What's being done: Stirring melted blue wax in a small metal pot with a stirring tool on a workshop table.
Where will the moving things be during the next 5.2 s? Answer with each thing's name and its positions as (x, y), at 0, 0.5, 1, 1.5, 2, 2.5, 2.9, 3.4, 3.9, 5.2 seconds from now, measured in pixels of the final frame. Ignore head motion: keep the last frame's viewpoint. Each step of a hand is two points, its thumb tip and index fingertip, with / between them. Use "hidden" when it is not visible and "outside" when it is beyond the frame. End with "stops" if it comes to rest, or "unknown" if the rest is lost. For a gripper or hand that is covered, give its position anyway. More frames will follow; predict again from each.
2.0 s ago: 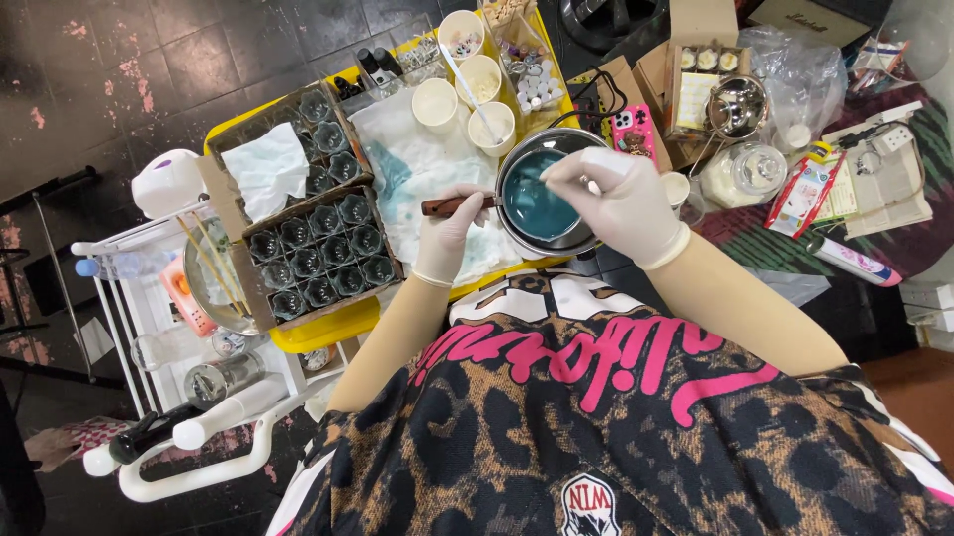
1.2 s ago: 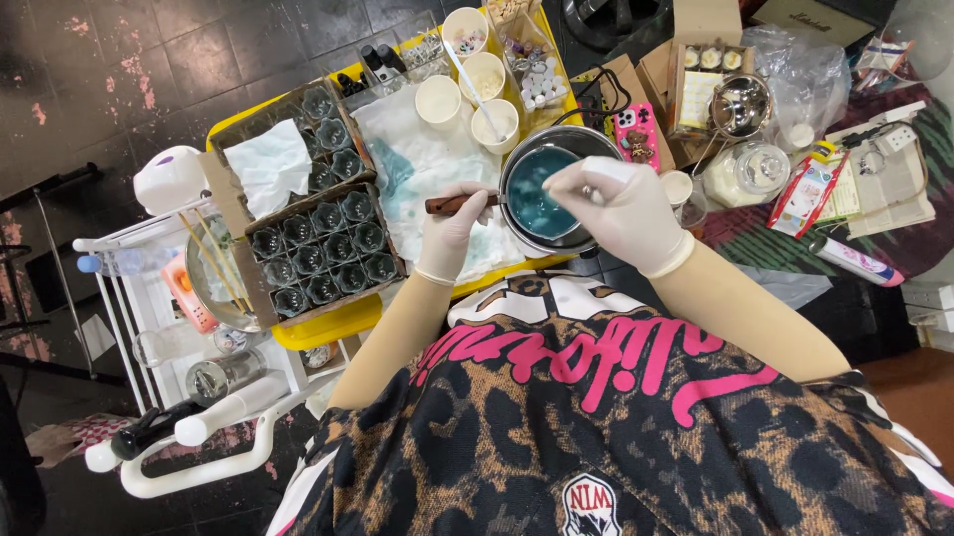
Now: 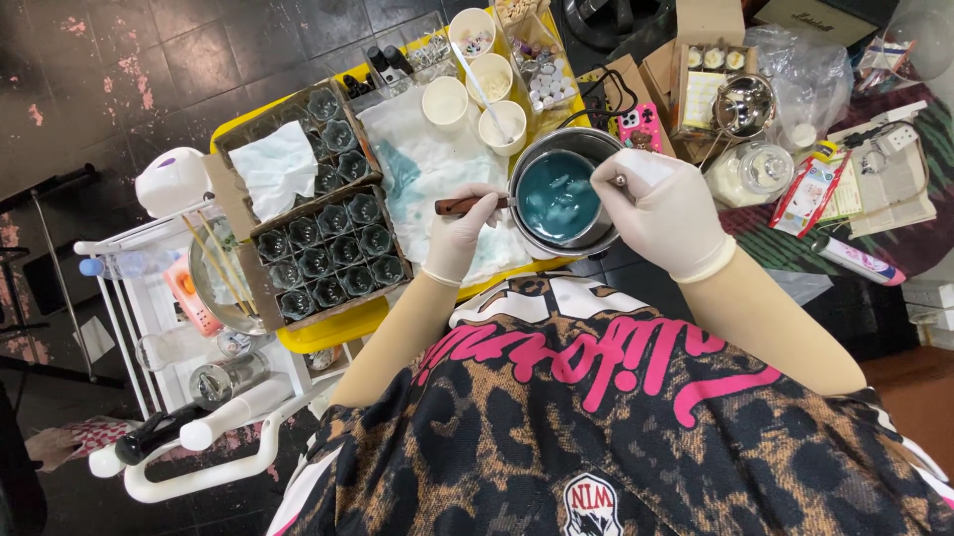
long metal stirring spoon: (596, 183) (582, 208) (595, 196) (577, 185) (593, 204) (579, 183) (587, 205) (572, 191) (588, 220) (560, 208)
right hand: (596, 183)/(601, 183) (571, 207)/(569, 203) (598, 197)/(602, 195) (567, 195)/(568, 190) (595, 209)/(597, 205) (573, 192)/(573, 187) (591, 209)/(593, 208) (570, 201)/(566, 196) (588, 219)/(588, 216) (562, 219)/(557, 216)

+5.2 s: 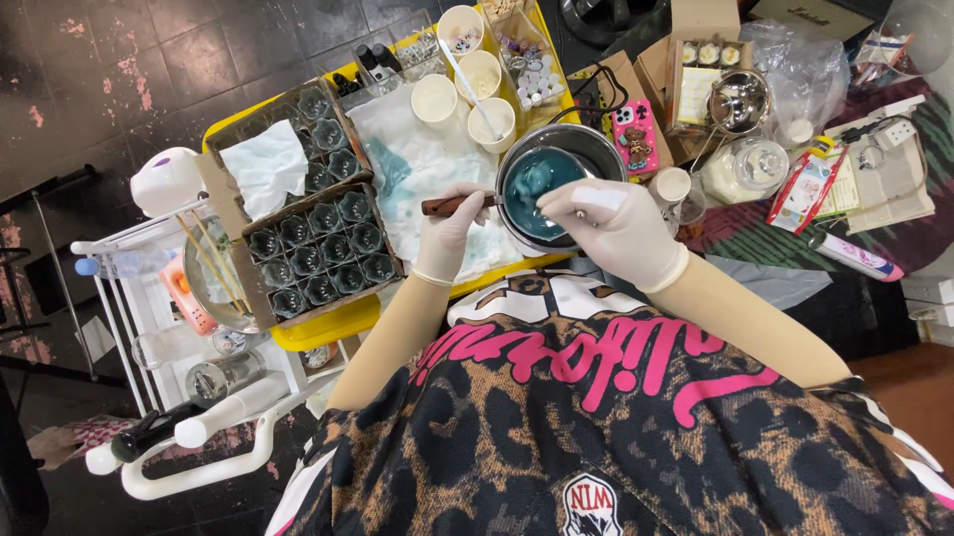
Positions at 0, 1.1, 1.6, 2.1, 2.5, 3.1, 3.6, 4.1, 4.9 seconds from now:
long metal stirring spoon: (555, 205) (571, 197) (591, 213) (583, 190) (591, 210) (582, 187) (582, 214) (586, 197) (579, 198)
right hand: (557, 216)/(552, 213) (578, 215)/(566, 207) (590, 216)/(595, 215) (583, 196)/(580, 192) (593, 212)/(593, 214) (586, 189)/(583, 188) (578, 219)/(576, 217) (587, 199)/(589, 200) (585, 203)/(579, 200)

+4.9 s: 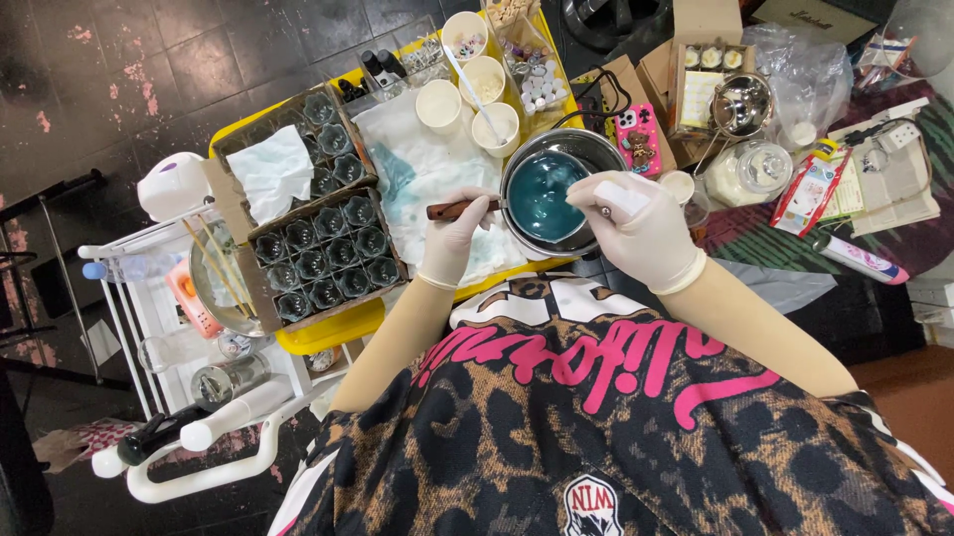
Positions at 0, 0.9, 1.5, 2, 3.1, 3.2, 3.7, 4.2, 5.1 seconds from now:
long metal stirring spoon: (578, 199) (582, 218) (649, 230) (642, 212) (667, 189) (667, 196) (648, 183) (675, 188) (657, 173)
small metal wax pot with wooden handle: (546, 197) (565, 194) (592, 185) (613, 190) (607, 199) (605, 199) (596, 196) stops
left hand: (485, 202)/(494, 200) (503, 203)/(512, 201) (526, 193)/(535, 187) (550, 194)/(560, 189) (545, 206)/(555, 201) (543, 206)/(553, 201) (535, 205)/(543, 203) (530, 202)/(537, 198) (534, 210)/(531, 187)
right hand: (584, 204)/(578, 201) (592, 225)/(572, 214) (649, 235)/(641, 226) (641, 219)/(629, 212) (667, 195)/(657, 185) (668, 206)/(659, 196) (655, 183)/(647, 177) (677, 195)/(670, 187) (671, 171)/(675, 156)

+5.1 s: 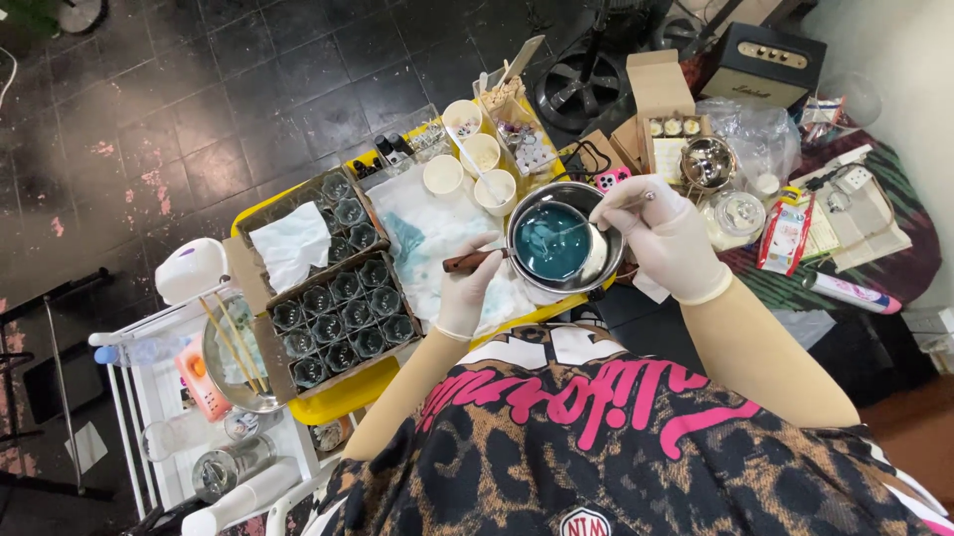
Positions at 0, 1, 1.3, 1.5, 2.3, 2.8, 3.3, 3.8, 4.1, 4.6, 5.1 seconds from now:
long metal stirring spoon: (599, 219) (578, 196) (577, 190) (573, 191) (598, 175) (631, 173) (602, 200) (606, 210) (616, 219) (588, 243) (612, 226)
left hand: (499, 258)/(496, 237) (560, 224)/(558, 216) (559, 224)/(556, 218) (558, 229)/(552, 226) (560, 245)/(553, 245) (545, 235)/(541, 236) (536, 215)/(542, 236) (532, 218)/(538, 238) (541, 227)/(532, 220) (539, 229)/(526, 199) (543, 235)/(532, 199)
right hand: (611, 216)/(612, 203) (584, 192)/(585, 183) (580, 176)/(586, 173) (575, 176)/(580, 171) (608, 142)/(614, 132) (649, 133)/(661, 130) (623, 181)/(632, 175) (628, 191)/(636, 189) (642, 198)/(650, 195) (606, 245)/(614, 247) (643, 221)/(657, 217)

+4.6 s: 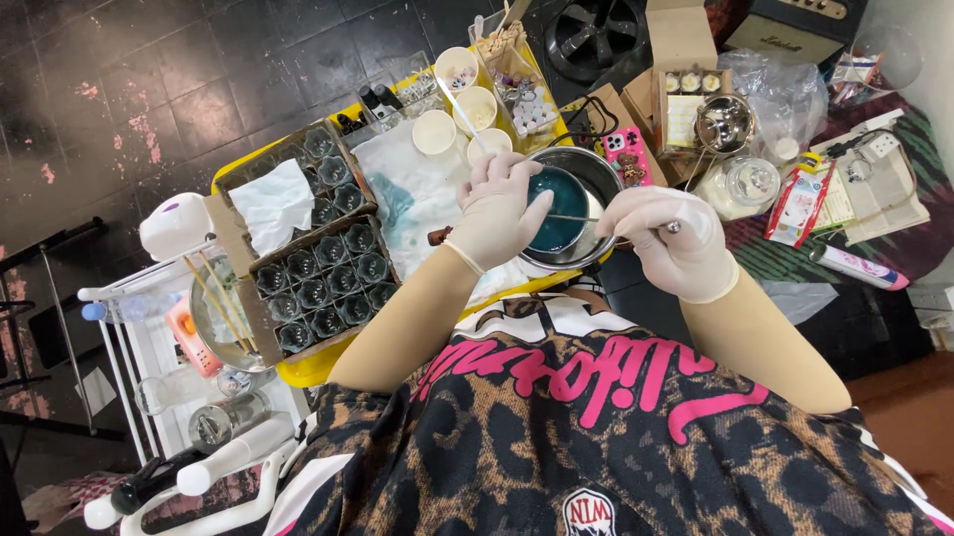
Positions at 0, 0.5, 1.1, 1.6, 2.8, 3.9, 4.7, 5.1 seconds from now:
long metal stirring spoon: (599, 220) (626, 202) (637, 180) (666, 177) (704, 160) (708, 157) (681, 197) (660, 175)
left hand: (547, 203)/(534, 170) (551, 209)/(541, 170) (491, 211)/(485, 169) (485, 211)/(472, 173) (480, 215)/(479, 182) (486, 210)/(481, 180) (462, 167)/(553, 199) (495, 184)/(560, 210)
right hand: (619, 222)/(628, 225) (660, 198)/(676, 193) (689, 156)/(695, 148) (707, 154)/(719, 159) (756, 140)/(768, 142) (760, 127)/(778, 132) (732, 182)/(759, 175) (700, 148)/(726, 147)

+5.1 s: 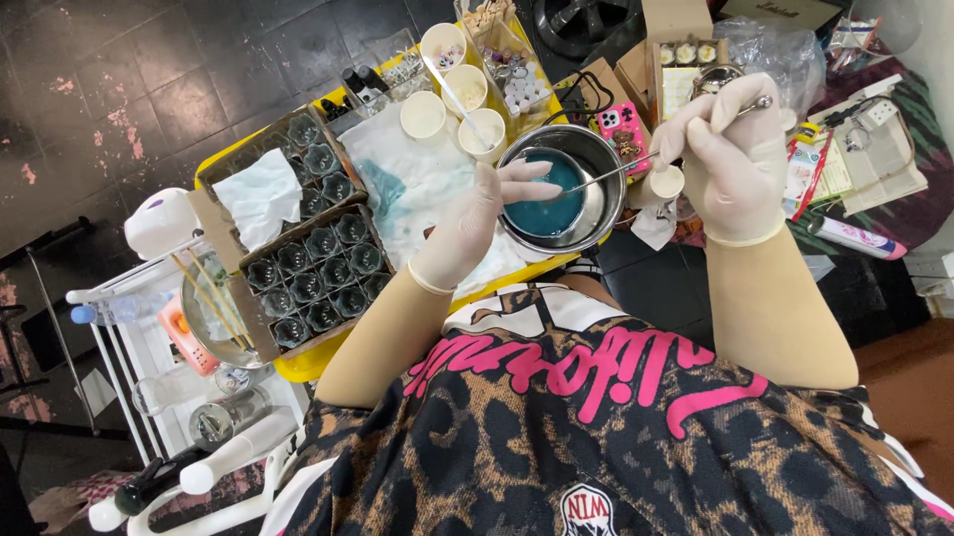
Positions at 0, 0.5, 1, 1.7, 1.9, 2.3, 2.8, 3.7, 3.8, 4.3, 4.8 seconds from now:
long metal stirring spoon: (653, 155) (656, 166) (621, 207) (610, 166) (618, 193) (591, 216) (596, 159) (580, 172) (590, 170) (567, 197) (595, 186)
left hand: (482, 170)/(550, 195) (558, 233)/(504, 115) (558, 226)/(502, 188) (449, 208)/(430, 171) (464, 216)/(446, 181) (465, 211)/(463, 183) (456, 206)/(462, 183) stops
right hand: (693, 126)/(720, 123) (694, 141)/(732, 141) (648, 206)/(685, 193) (622, 165)/(639, 163) (623, 184)/(631, 188) (591, 211)/(597, 212) (609, 164)/(618, 160) (578, 172)/(585, 176) (597, 168)/(596, 169) (565, 191)/(571, 194) (599, 177)/(598, 178)

